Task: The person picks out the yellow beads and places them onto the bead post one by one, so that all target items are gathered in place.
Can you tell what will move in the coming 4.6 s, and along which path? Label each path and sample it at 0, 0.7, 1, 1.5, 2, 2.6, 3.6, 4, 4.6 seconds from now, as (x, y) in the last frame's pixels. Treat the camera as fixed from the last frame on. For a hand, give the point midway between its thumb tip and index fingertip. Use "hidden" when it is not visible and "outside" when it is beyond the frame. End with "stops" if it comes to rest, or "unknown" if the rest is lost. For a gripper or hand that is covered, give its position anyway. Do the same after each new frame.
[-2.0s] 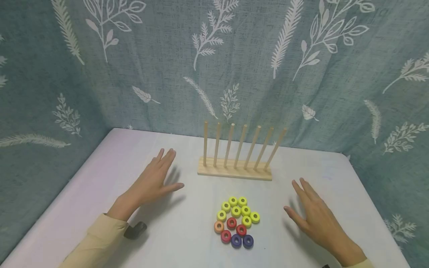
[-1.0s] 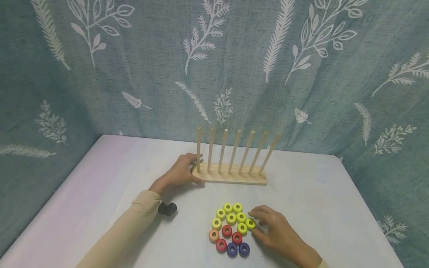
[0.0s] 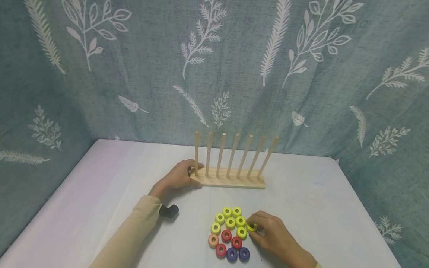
yellow bead: (251, 227) (257, 217) (260, 203) (265, 176) (266, 157) (259, 139) (251, 136) (252, 137) (237, 176)
right hand: (241, 228) (248, 215) (252, 203) (259, 174) (259, 157) (252, 139) (243, 138) stops

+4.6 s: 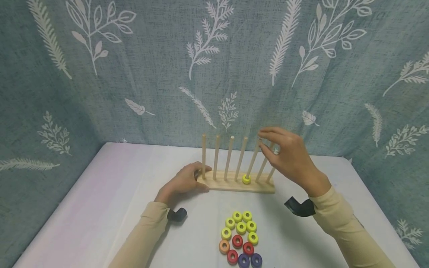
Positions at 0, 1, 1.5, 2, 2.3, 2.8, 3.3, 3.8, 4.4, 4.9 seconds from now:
yellow bead: (253, 238) (253, 238) (253, 238) (253, 238) (253, 238) (253, 237) (254, 237) (259, 236) (263, 236) (269, 232)
right hand: (253, 141) (263, 181) (255, 212) (248, 231) (246, 236) (244, 238) (244, 238) (249, 236) (253, 236) (259, 231)

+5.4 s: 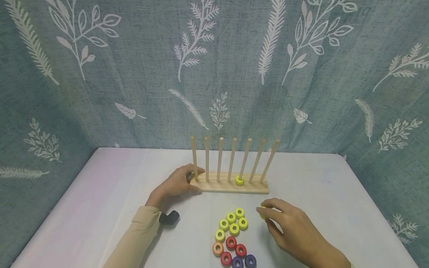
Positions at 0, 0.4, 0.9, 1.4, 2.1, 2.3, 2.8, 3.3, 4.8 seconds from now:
yellow bead: (264, 215) (268, 199) (268, 184) (264, 172) (258, 150) (257, 146) (253, 141) (252, 139) (241, 178)
right hand: (255, 216) (260, 202) (259, 188) (257, 174) (251, 151) (249, 148) (245, 141) (243, 138) (241, 170)

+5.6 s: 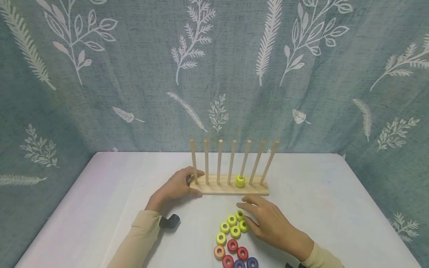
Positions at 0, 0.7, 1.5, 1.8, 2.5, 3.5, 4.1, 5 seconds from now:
yellow bead: (244, 226) (244, 228) (245, 231) (246, 231) (252, 223) (257, 199) (256, 189) (255, 173)
right hand: (235, 211) (236, 229) (236, 233) (237, 231) (241, 224) (248, 200) (248, 190) (247, 174)

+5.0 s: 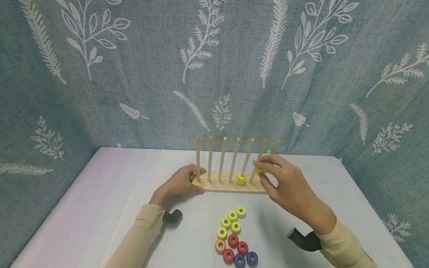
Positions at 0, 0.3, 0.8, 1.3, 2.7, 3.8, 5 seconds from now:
yellow bead: (259, 169) (258, 163) (257, 152) (255, 142) (243, 173) stops
right hand: (251, 170) (250, 164) (249, 153) (247, 143) (243, 138) (235, 186) (231, 213)

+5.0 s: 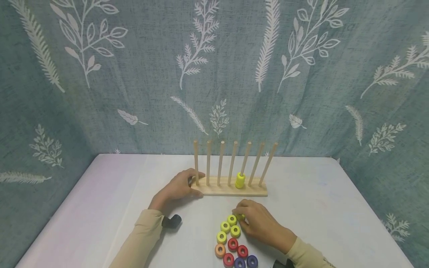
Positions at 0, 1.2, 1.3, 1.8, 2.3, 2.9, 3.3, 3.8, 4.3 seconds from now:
yellow bead: (241, 216) (246, 211) (246, 209) (247, 203) (249, 198) (251, 187) (251, 181) (252, 173) (252, 163)
right hand: (230, 216) (236, 210) (236, 209) (237, 203) (239, 198) (241, 188) (243, 181) (243, 173) (244, 162)

